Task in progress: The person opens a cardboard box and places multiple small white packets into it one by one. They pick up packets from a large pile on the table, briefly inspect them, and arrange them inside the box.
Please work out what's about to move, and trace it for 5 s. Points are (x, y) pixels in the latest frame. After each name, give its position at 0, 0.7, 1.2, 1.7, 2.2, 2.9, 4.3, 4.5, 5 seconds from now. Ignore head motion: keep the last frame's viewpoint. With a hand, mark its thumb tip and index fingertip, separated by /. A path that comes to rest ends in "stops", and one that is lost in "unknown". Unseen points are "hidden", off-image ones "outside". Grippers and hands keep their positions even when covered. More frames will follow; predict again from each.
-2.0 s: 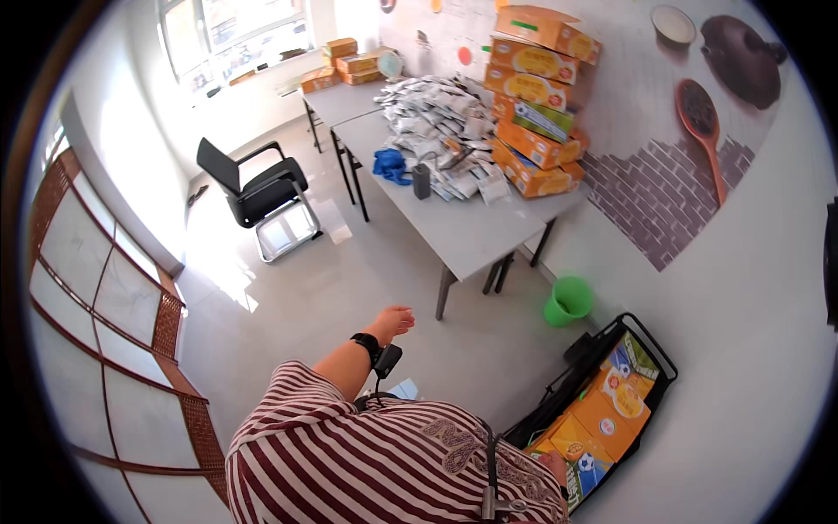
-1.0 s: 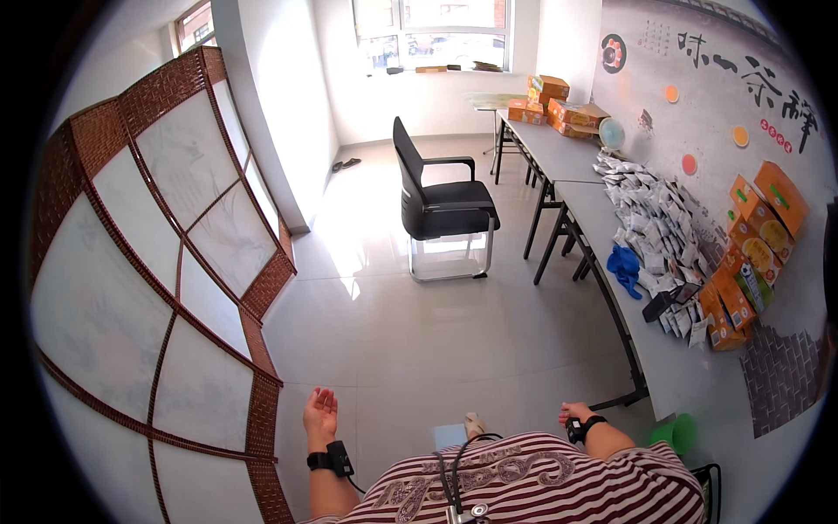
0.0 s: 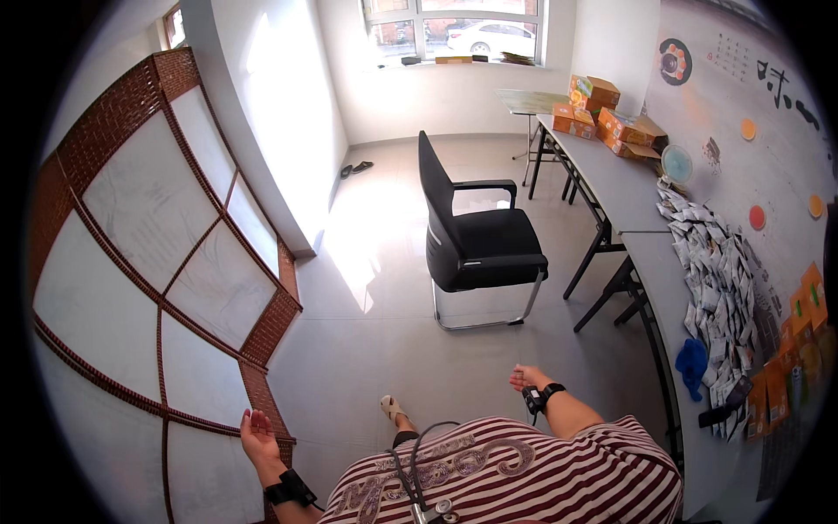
left hand: (245, 417)/(247, 410) (228, 291)/(232, 287) (233, 246)/(233, 246) (277, 173)/(280, 172) (321, 124)/(324, 124) (399, 91)/(402, 92) (565, 119)/(569, 118) (559, 119)/(565, 118) (561, 128)/(566, 128)
right hand: (516, 365)/(513, 371) (395, 227)/(389, 234) (370, 136)/(363, 142) (412, 108)/(406, 108) (425, 92)/(421, 93) (493, 102)/(489, 103) (557, 125)/(556, 126) (562, 128)/(561, 128) (569, 142)/(570, 156)

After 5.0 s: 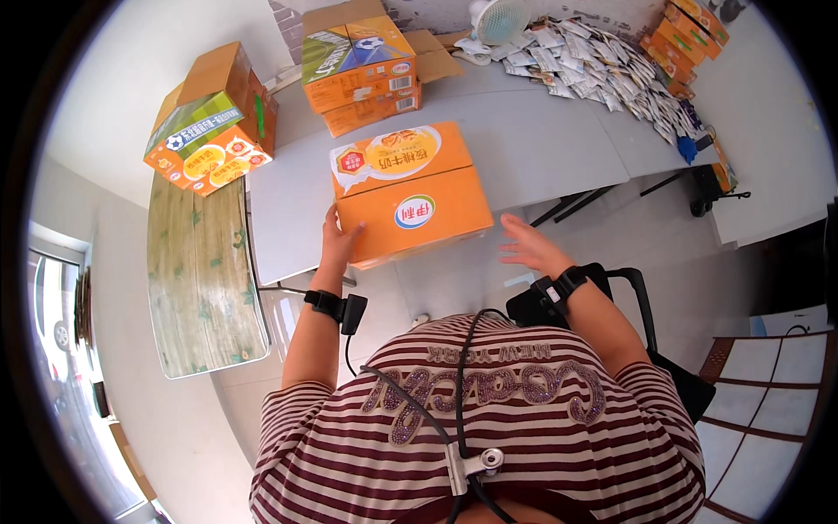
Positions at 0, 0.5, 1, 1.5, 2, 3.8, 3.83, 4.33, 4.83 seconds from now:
orange cardboard milk box: (409, 193) (432, 187) (454, 196) (431, 195) (439, 200) (520, 144) (519, 143) (513, 130) (513, 121)
left hand: (364, 223)/(339, 208) (441, 287)/(452, 235) (490, 272)/(498, 229) (413, 211)/(397, 173) (360, 213)/(367, 208) (464, 186)/(463, 162) (465, 185)/(464, 162) (470, 176)/(468, 154) (474, 160)/(473, 149)
right hand: (506, 218)/(504, 220) (553, 170)/(541, 166) (488, 235)/(490, 214) (479, 238)/(484, 203) (488, 214)/(491, 201) (552, 188)/(557, 179) (552, 187)/(556, 178) (557, 174)/(556, 170) (556, 146)/(550, 144)

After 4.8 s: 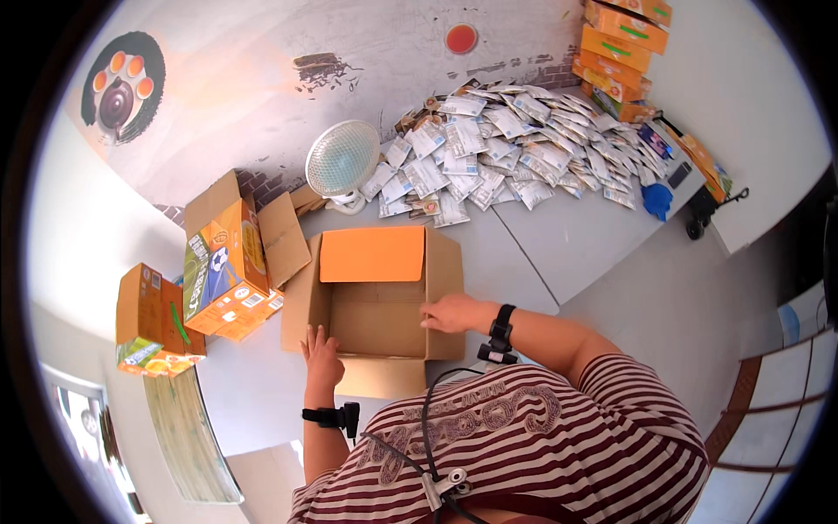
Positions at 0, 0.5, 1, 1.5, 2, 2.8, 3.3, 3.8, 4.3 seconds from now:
orange cardboard milk box: (375, 305) (380, 336) (376, 346) (381, 346) (392, 330) (402, 329) stops
small white packet: hidden hidden hidden hidden hidden (548, 157) (573, 157) (546, 234) (453, 298)
left hand: (343, 360)/(340, 348) (449, 380)/(426, 383) (446, 414)/(427, 409) (441, 410)/(425, 400) (454, 348)/(418, 323) (470, 333)/(437, 317) (471, 316)/(445, 303) (515, 260)/(504, 250) (450, 305)/(435, 292)
right hand: (427, 325)/(427, 316) (431, 336)/(429, 323) (433, 283)/(421, 252) (420, 292)/(420, 267) (459, 251)/(447, 234) (561, 155)/(554, 162) (580, 166)/(574, 166) (545, 205)/(544, 211) (528, 217)/(520, 230)

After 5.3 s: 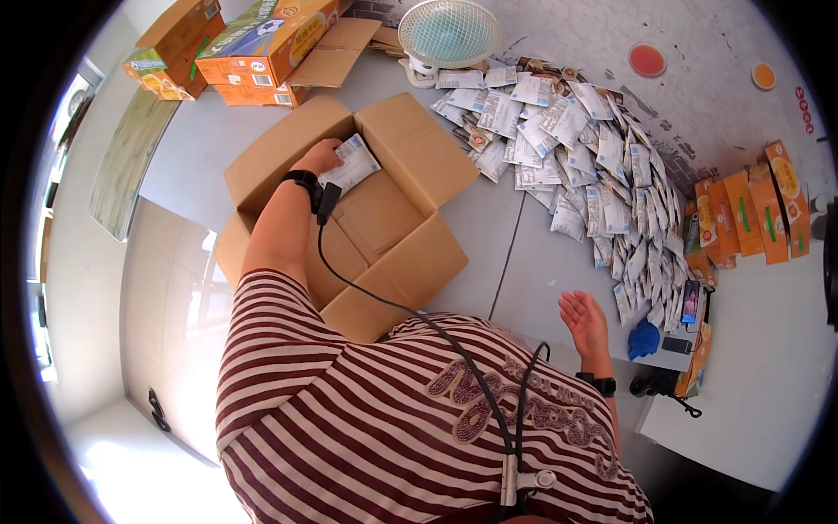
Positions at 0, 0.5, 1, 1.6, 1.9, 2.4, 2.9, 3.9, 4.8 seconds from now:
small white packet: hidden hidden hidden (637, 212) (637, 212) (631, 207) (647, 228) (521, 278) (370, 214)
left hand: (341, 162)/(343, 146) (355, 171)/(348, 151) (349, 180)/(345, 147) (387, 207)/(381, 197) (395, 241)/(386, 224) (390, 270)/(380, 252) (419, 257)/(414, 236) (502, 267)/(508, 262) (360, 210)/(362, 202)
right hand: (591, 296)/(576, 294) (585, 294)/(571, 293) (581, 295)/(568, 295) (617, 263)/(608, 259) (640, 244)/(633, 241) (640, 225)/(632, 226) (647, 254)/(645, 251) (555, 279)/(543, 278) (567, 271)/(552, 273)

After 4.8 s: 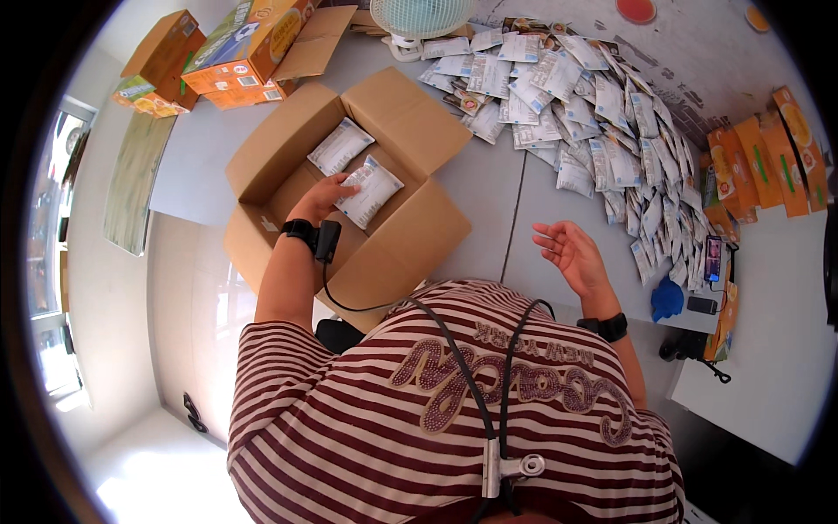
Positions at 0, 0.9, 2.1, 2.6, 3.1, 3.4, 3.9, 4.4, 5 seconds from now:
small white packet: (368, 191) (385, 191) stops
small white packet: hidden (623, 103) (615, 100) (626, 106) (620, 146) (565, 194) (512, 231) (510, 250) (490, 262)
left hand: (358, 188)/(360, 180) (376, 193)/(373, 170) (364, 245)/(356, 235) (384, 242)/(376, 229) (424, 221)/(419, 208) (465, 223)/(469, 213) (474, 247)/(477, 225) (467, 214)/(481, 209) (461, 236)/(468, 225)
right hand: (571, 225)/(555, 228) (575, 220)/(561, 224) (588, 102)/(575, 103) (604, 104)/(594, 108) (605, 160)/(588, 156) (564, 207)/(552, 216) (532, 222)/(513, 230) (532, 206)/(507, 214) (514, 211)/(491, 221)

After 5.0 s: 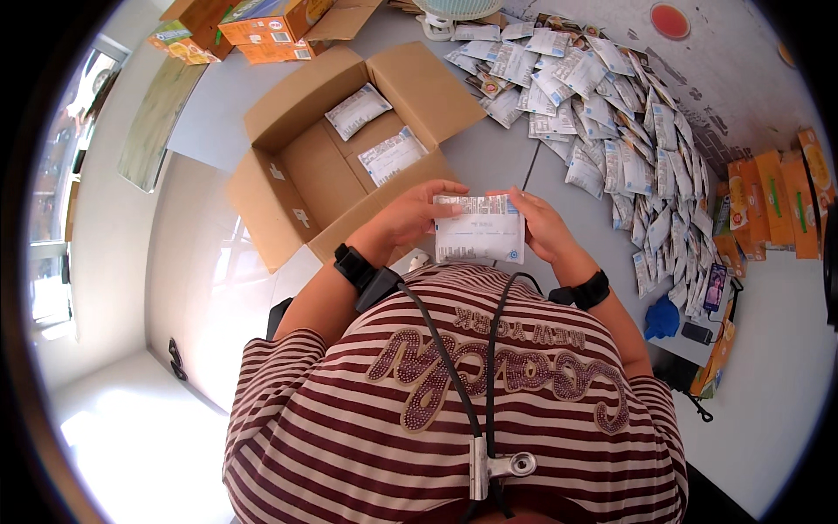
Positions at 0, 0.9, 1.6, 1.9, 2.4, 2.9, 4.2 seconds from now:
small white packet: (479, 228) (334, 192) stops
small white packet: (636, 172) (636, 172) (636, 172) (636, 172) (636, 172) (630, 169) (528, 203)
left hand: (458, 204)/(468, 197) (323, 183)/(323, 174) (325, 191)/(327, 192) (323, 183)/(319, 179) (327, 164)/(327, 157) (323, 196)/(324, 189) (479, 193)/(495, 189)
right hand: (515, 189)/(491, 196) (568, 198)/(548, 198) (608, 238)/(592, 238) (627, 246)/(614, 244) (624, 195)/(616, 194) (624, 179)/(617, 181) (554, 220)/(538, 201)

